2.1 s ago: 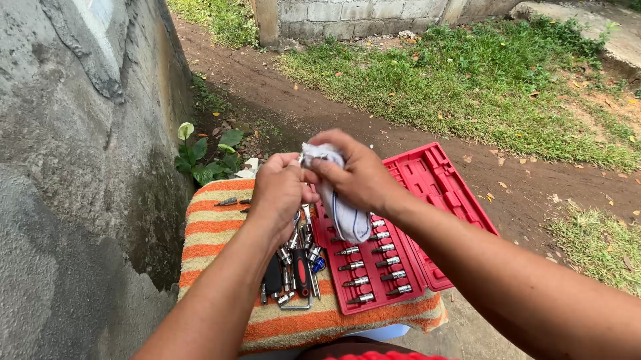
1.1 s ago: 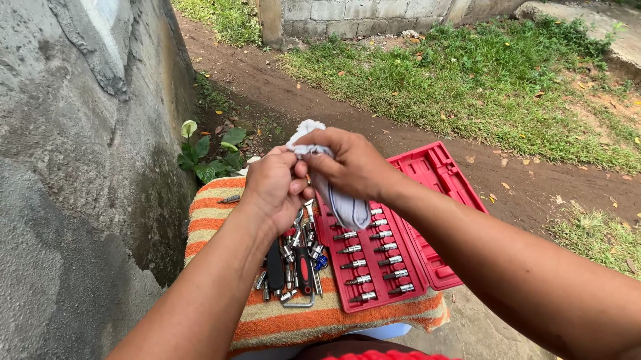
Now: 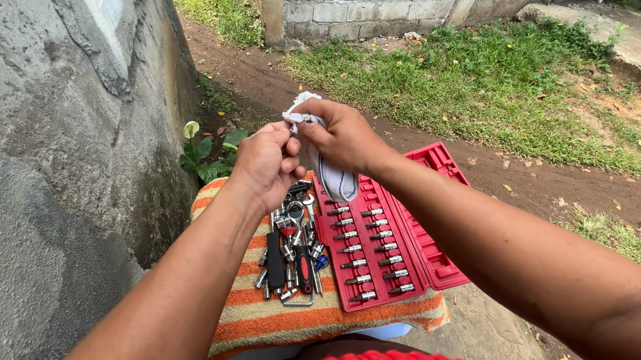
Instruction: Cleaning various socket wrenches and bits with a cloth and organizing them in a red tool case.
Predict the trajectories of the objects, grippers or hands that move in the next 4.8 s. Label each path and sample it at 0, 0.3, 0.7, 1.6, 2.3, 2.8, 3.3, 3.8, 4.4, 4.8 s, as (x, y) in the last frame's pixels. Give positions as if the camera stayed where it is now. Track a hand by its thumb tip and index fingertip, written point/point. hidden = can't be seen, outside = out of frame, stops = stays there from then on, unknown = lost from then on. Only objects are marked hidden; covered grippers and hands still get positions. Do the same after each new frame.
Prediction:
white cloth with blue stripes: (333, 172) (334, 165) (327, 175) (333, 185) (333, 185) (336, 186) (334, 190) (334, 188) (341, 184) (355, 192)
small chrome bit socket: (293, 128) (300, 127) (294, 128) hidden (294, 138) (297, 144) (291, 135) (285, 127) (309, 133) hidden
left hand: (288, 131)/(296, 126) (295, 126)/(304, 130) (294, 133)/(302, 128) (291, 143)/(295, 141) (296, 141)/(304, 140) (293, 147)/(300, 144) (285, 146)/(290, 139) (282, 134)/(284, 119) (315, 140)/(318, 133) (307, 134)/(302, 137)
right hand: (299, 124)/(291, 117) (307, 118)/(300, 119) (301, 126)/(294, 127) (300, 146)/(288, 132) (300, 137)/(294, 132) (303, 141)/(295, 133) (297, 153)/(284, 138) (303, 138)/(295, 127) (315, 136)/(308, 142) (318, 157)/(313, 162)

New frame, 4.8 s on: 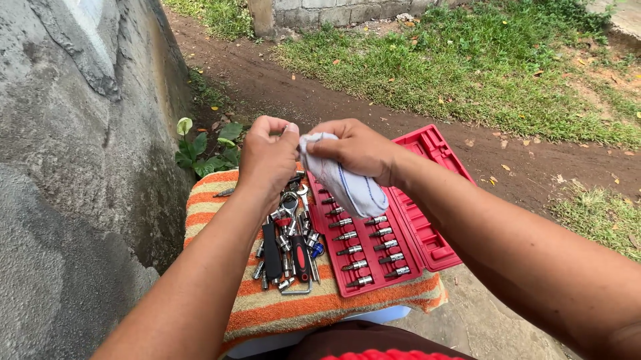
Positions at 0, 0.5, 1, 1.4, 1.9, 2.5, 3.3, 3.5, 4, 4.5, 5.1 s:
white cloth with blue stripes: (349, 183) (345, 175) (346, 177) (362, 168) (418, 193) (427, 215) (419, 215) (418, 213) (383, 196) (331, 212) (337, 216)
small chrome bit socket: hidden hidden hidden (307, 135) (353, 162) (365, 182) (362, 187) (358, 187) hidden hidden hidden
left hand: (297, 125)/(293, 130) (295, 128)/(294, 140) (288, 127)/(295, 145) (305, 134)/(314, 130) (350, 169)/(348, 164) (357, 185)/(358, 183) (351, 192)/(355, 187) (347, 191)/(353, 185) (304, 179)/(301, 170) (243, 198)/(245, 194) (254, 199)/(252, 193)
right hand: (310, 148)/(304, 154) (313, 133)/(310, 141) (315, 130)/(306, 130) (335, 128)/(329, 126) (377, 168)/(366, 158) (384, 197)/(369, 184) (376, 201)/(364, 192) (373, 200)/(363, 189) (337, 175)/(326, 169) (286, 195)/(279, 187) (291, 197)/(282, 190)

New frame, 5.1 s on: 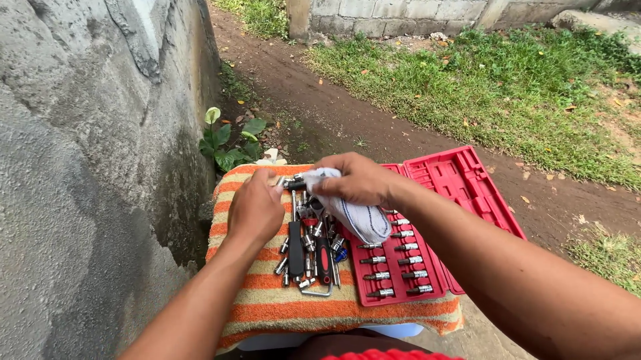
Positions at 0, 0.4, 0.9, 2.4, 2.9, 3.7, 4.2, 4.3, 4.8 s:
white cloth with blue stripes: (356, 213) (346, 196) (355, 190) (357, 192) (358, 195) (353, 192) (357, 188) (355, 193) (358, 180)
small chrome bit socket: (279, 182) (309, 153) hidden hidden hidden hidden (321, 146) (321, 145) (320, 140)
left hand: (277, 186)/(275, 181) (315, 157)/(321, 152) (322, 145)/(330, 141) (328, 155)/(332, 147) (323, 147)/(331, 152) (314, 153)/(321, 145) (316, 149)/(323, 147) (310, 149)/(318, 141) (314, 139)/(322, 139)
right hand: (315, 188)/(306, 182) (323, 161)/(311, 144) (332, 154)/(322, 136) (335, 147)/(328, 138) (332, 149)/(326, 143) (328, 156)/(318, 142) (331, 148)/(325, 138) (324, 154)/(313, 143) (335, 140)/(326, 125)

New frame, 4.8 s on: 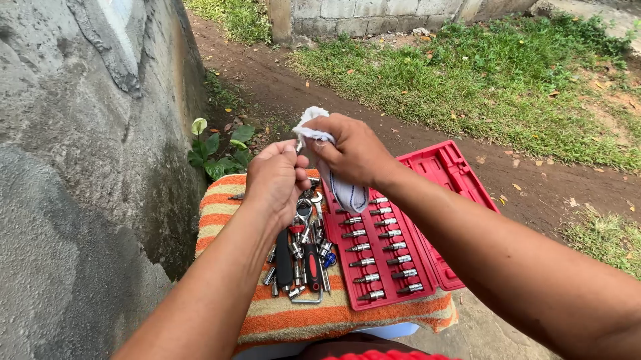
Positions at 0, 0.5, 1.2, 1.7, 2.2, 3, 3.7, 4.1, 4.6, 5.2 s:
white cloth with blue stripes: (340, 183) (343, 189) (351, 184) (357, 180) (356, 179) (352, 166) (346, 177) (351, 186) (349, 190) (348, 185)
small chrome bit socket: (299, 145) (300, 149) hidden hidden hidden hidden hidden hidden hidden (313, 146)
left hand: (293, 145)/(301, 144) (295, 150)/(302, 145) (301, 140)/(306, 139) (313, 144)/(313, 143) (317, 138)/(323, 133) (320, 122)/(325, 125) (315, 139)/(319, 130) (311, 143)/(317, 137) (312, 154)/(314, 150) (312, 154)/(319, 147)
right hand: (314, 144)/(303, 130) (310, 148)/(303, 136) (317, 147)/(302, 128) (323, 142)/(311, 127) (329, 137)/(319, 127) (330, 121)/(324, 111) (323, 132)/(313, 121) (321, 141)/(308, 129) (319, 149)/(307, 136) (321, 139)/(315, 142)

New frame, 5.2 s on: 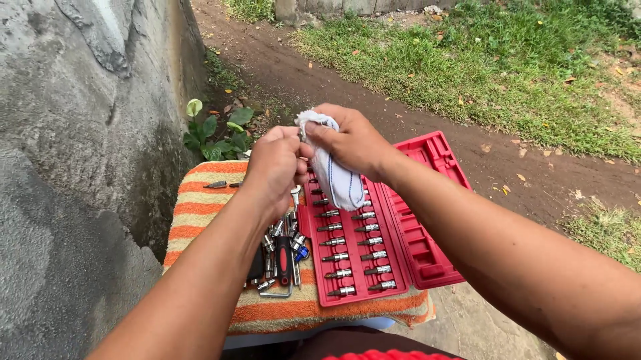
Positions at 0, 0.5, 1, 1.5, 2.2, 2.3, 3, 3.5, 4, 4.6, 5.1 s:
white cloth with blue stripes: (335, 174) (335, 178) (335, 185) (332, 191) (337, 189) (336, 187) (339, 184) (337, 187) (337, 181) stops
left hand: (299, 142)/(306, 135) (302, 130)/(307, 127) (303, 140)/(305, 139) (293, 141)/(297, 143) (308, 151)/(313, 150) (301, 144)/(309, 142) (306, 151)/(306, 146) (302, 147)/(306, 151) (298, 148)/(307, 138) (293, 144)/(301, 136) (295, 138)/(300, 133)
right hand: (307, 127)/(303, 130) (308, 130)/(298, 120) (304, 133)/(297, 130) (300, 150)/(289, 128) (308, 138)/(305, 139) (306, 139)/(301, 132) (304, 134)/(299, 133) (305, 139)/(301, 147) (306, 134)/(296, 153) (304, 131)/(302, 124) (297, 130)/(289, 128)

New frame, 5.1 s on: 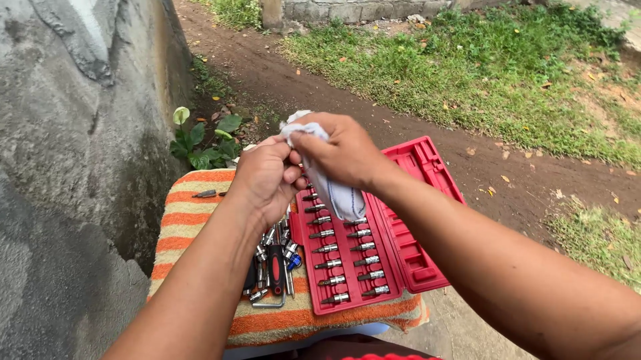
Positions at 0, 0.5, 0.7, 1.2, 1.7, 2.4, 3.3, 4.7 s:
white cloth with blue stripes: (337, 188) (341, 188) (340, 188) (337, 182) (334, 184) (343, 184) (378, 187) (399, 219)
small chrome bit socket: (289, 142) (291, 143) (292, 143) (294, 144) (293, 141) (297, 141) (330, 153) (344, 183)
left hand: (292, 145)/(297, 139) (302, 143)/(309, 147) (294, 146)/(302, 142) (291, 146)/(295, 146) (289, 146)/(300, 136) (293, 148)/(303, 138) (325, 159)/(325, 151) (333, 188)/(339, 186)
right hand: (294, 137)/(286, 134) (309, 138)/(306, 132) (303, 143)/(300, 132) (298, 137)/(295, 128) (302, 134)/(296, 129) (309, 136)/(302, 126) (346, 148)/(339, 155) (351, 198)/(352, 195)

